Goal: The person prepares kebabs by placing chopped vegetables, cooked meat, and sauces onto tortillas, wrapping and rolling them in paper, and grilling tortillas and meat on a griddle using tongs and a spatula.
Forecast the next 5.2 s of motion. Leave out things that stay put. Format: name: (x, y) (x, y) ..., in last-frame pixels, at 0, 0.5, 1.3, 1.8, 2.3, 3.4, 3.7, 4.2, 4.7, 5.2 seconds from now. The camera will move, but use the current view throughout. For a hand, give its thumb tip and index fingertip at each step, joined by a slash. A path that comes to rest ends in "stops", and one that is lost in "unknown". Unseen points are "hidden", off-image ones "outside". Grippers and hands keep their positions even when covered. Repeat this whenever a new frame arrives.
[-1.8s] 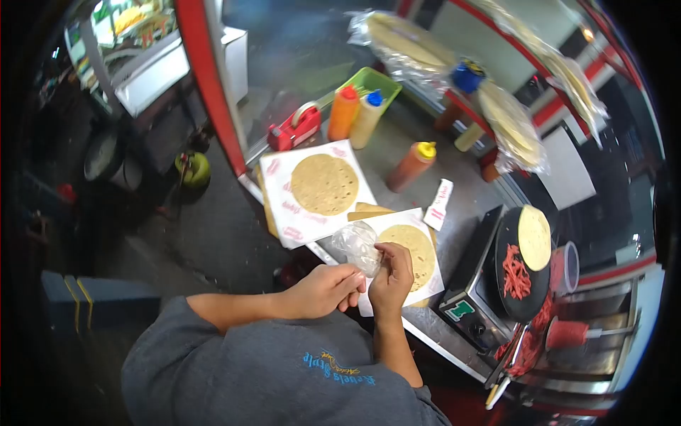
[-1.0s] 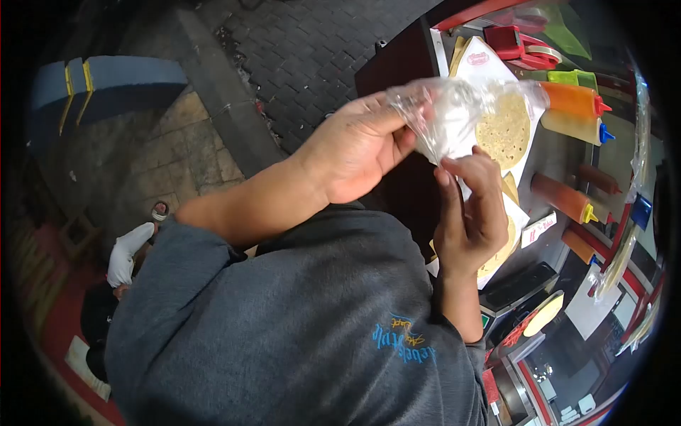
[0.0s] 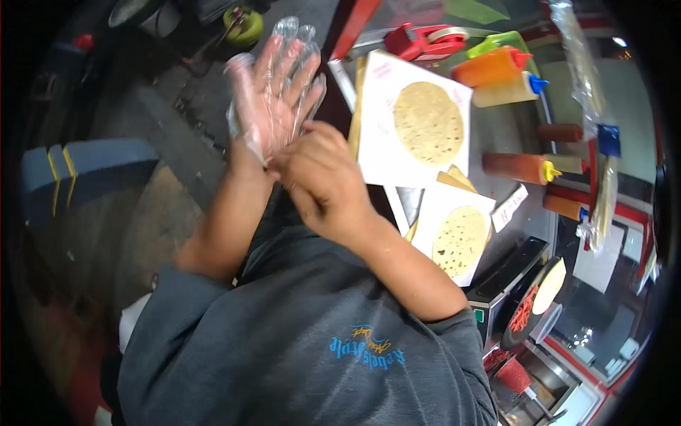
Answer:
metal tongs: (480, 363) (480, 363) (480, 363) (480, 363) (486, 356) (467, 288) (465, 288) (443, 284) (446, 301) (473, 292)
handful of chopped lettuce: hidden hidden hidden hidden (532, 116) (470, 255) (479, 263) (488, 265) stops
left hand: (230, 58)/(272, 39) (475, 63)/(472, 46) (514, 81)/(521, 74) (484, 57)/(482, 55) (500, 103)/(511, 109) (448, 123)/(444, 115) (454, 137)/(470, 126) (502, 71)/(517, 63) (486, 55)/(489, 55) (500, 55)/(496, 48)
right hand: (287, 176)/(279, 171) (376, 237)/(385, 234) (409, 310)/(413, 309) (419, 337)/(420, 333) (477, 364)/(482, 363) (451, 305)/(464, 304) (448, 311)/(461, 305) (427, 308)/(442, 305) (426, 320)/(441, 318) (454, 312)/(470, 308)

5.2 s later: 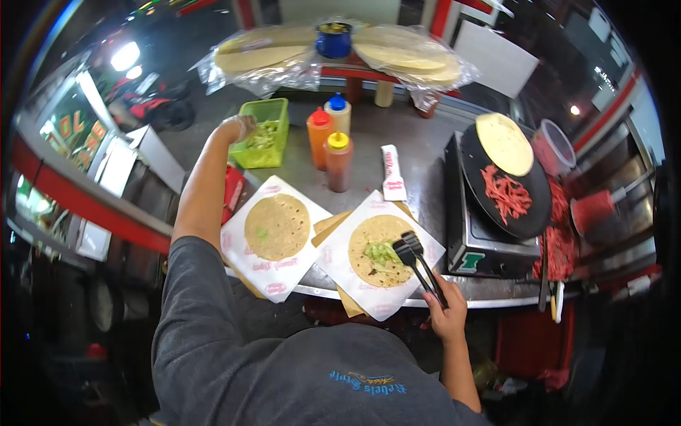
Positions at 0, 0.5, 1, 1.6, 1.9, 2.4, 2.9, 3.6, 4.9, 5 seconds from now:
metal tongs: (420, 266) (344, 238) (311, 235) (417, 269) (414, 255) (374, 247) (338, 221) (303, 228) (373, 240) (404, 235)
handful of chopped lettuce: hidden (283, 224) (280, 229) (280, 229) (280, 229) (288, 223) (279, 226) (268, 228) (278, 228) (278, 228)
left hand: (256, 129)/(252, 127) (286, 243)/(274, 206) (262, 206)/(257, 184) (262, 132)/(263, 127) (287, 208)/(284, 205) (282, 223)/(280, 217) (273, 209)/(273, 207) (241, 191)/(240, 186) (253, 239)/(248, 235) (252, 234)/(245, 224)
right hand: (425, 295)/(436, 276) (355, 259)/(363, 242) (329, 253)/(331, 231) (416, 300)/(425, 285) (420, 286)/(426, 268) (387, 274)/(393, 252) (351, 240)/(357, 222) (319, 249)/(323, 230) (384, 269)/(394, 241) (417, 268)/(429, 240)

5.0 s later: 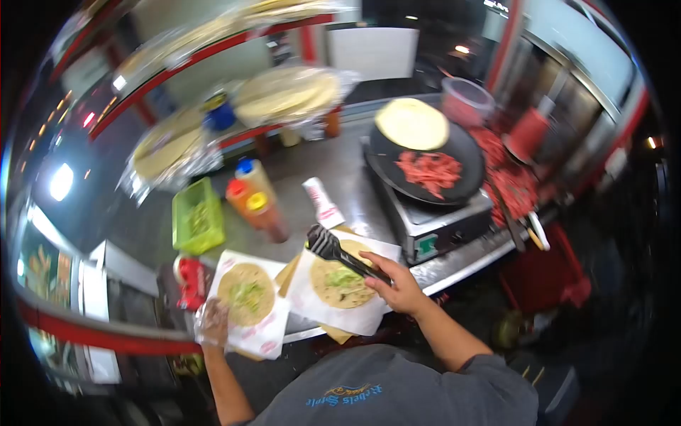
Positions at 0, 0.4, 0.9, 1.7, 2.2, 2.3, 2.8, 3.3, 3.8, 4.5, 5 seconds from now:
metal tongs: (346, 257) (479, 137) (460, 81) (492, 116) (514, 186) (525, 179) (484, 153) (489, 141) (429, 195) (383, 273) (402, 273)
pale tortilla: (412, 124) (412, 124) (419, 100) (414, 124) stops
portion of red sliced meat: hidden hidden hidden hidden hidden hidden hidden hidden (404, 195) (359, 276) (358, 273)
left hand: (227, 309)/(217, 302) (306, 303)/(294, 290) (359, 349)/(350, 340) (387, 323)/(382, 316) (404, 294)/(399, 291) (414, 279)/(411, 275) (419, 285)/(419, 280) (303, 345)/(303, 347) (354, 297)/(314, 265) (344, 295)/(339, 284) (360, 283)/(356, 278)
right hand: (368, 280)/(368, 251) (488, 134)/(490, 145) (480, 92)/(474, 96) (502, 131)/(498, 125) (519, 219)/(525, 209) (529, 211)/(534, 200) (488, 159)/(485, 161) (495, 154)/(492, 144) (455, 203)/(443, 193) (413, 278)/(401, 259) (425, 284)/(420, 267)

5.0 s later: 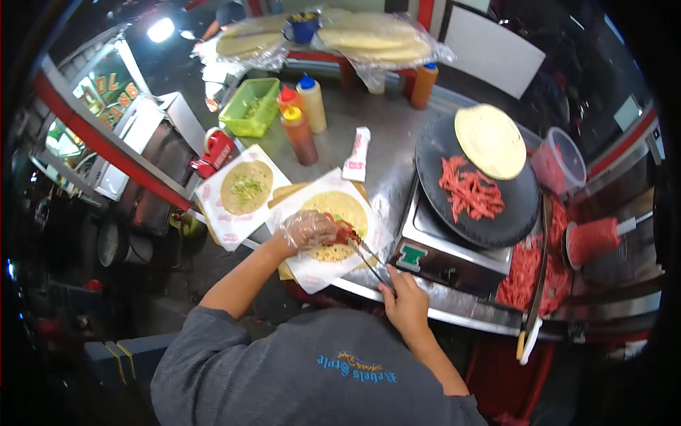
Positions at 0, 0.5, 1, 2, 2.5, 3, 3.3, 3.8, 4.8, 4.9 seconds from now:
metal tongs: (369, 261) (566, 219) (551, 187) (549, 219) (546, 213) (501, 133) (245, 175) (259, 184) (270, 191) (293, 179)
portion of red sliced meat: hidden hidden hidden hidden (535, 205) (486, 120) (238, 178) (248, 193) stops
left hand: (331, 241)/(331, 234) (338, 251)/(339, 242) (353, 265)/(351, 258) (352, 256)/(356, 253) (277, 254)/(277, 255) (209, 208)/(198, 190) (236, 207)/(227, 172) (234, 211)/(235, 190) (224, 189)/(227, 185) (224, 188)/(228, 184)
right hand: (381, 287)/(390, 269) (556, 252)/(557, 240) (557, 187)/(557, 203) (544, 231)/(543, 230) (547, 228)/(547, 222) (521, 168)/(516, 156) (266, 187)/(258, 174) (276, 191)/(270, 173) (278, 210)/(288, 196) (290, 201)/(306, 189)

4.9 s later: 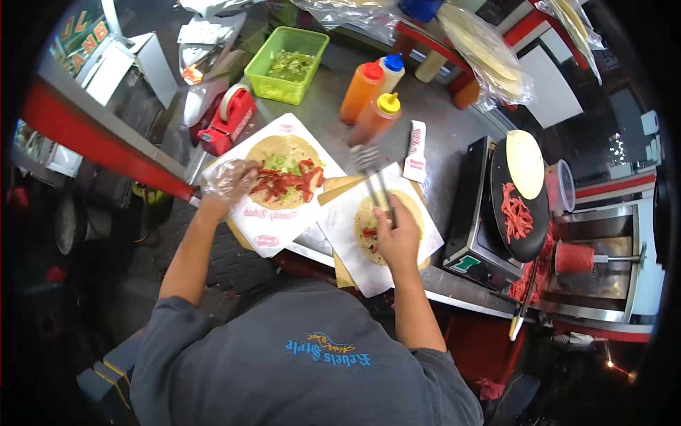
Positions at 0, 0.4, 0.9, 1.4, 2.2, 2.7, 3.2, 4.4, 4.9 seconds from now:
metal tongs: (375, 181) (418, 214) (554, 249) (550, 227) (410, 259) (437, 251) (429, 263) (343, 202) (558, 229)
portion of red sliced meat: (285, 184) (303, 173) (289, 180) (289, 180) (289, 180) (289, 180) (289, 180) (310, 176) (295, 181)
left hand: (255, 173)/(257, 167) (311, 196)/(315, 185) (392, 239)/(394, 226) (373, 236)/(374, 226) (389, 240)/(394, 218) (385, 196)/(379, 191) (390, 198)/(390, 194) (297, 186)/(300, 176) (315, 214)/(312, 194)
right hand: (374, 209)/(388, 194) (426, 238)/(431, 228) (549, 260)/(544, 262) (544, 238)/(541, 237) (418, 280)/(421, 266) (445, 279)/(445, 266) (435, 291)/(436, 277) (358, 238)/(368, 210) (563, 244)/(554, 239)

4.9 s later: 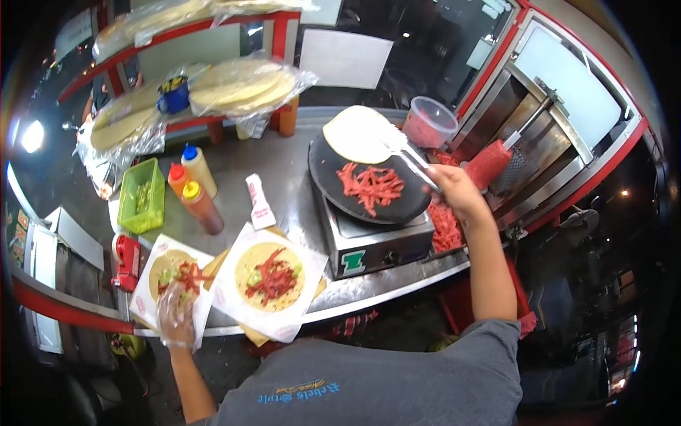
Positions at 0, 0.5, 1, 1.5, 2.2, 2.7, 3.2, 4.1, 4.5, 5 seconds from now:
metal tongs: (412, 162) (409, 101) (400, 113) (405, 130) (438, 178) (418, 166) (454, 181) hidden hidden hidden
pale tortilla: (360, 134) (379, 117) (366, 138) stops
yellow-capped sauce bottle: (202, 209) (202, 209) (202, 209) (202, 209) (202, 209) (202, 209) (202, 209) (307, 290) (307, 293) (310, 303)
left hand: (188, 300)/(181, 288) (216, 300)/(207, 292) (190, 306)/(186, 299) (223, 298)/(218, 292) (352, 327)/(355, 319) (350, 351)/(380, 346) (293, 361)/(301, 350) (267, 349)/(270, 308) (196, 283)/(201, 276) (185, 275)/(187, 264)
right hand: (428, 169)/(419, 173) (421, 114)/(420, 114) (406, 127)/(413, 124) (419, 135)/(422, 147) (453, 195)/(454, 174) (428, 180)/(435, 173) (458, 199)/(460, 199) (302, 269)/(279, 272) (298, 275)/(279, 281) (305, 285)/(287, 291)

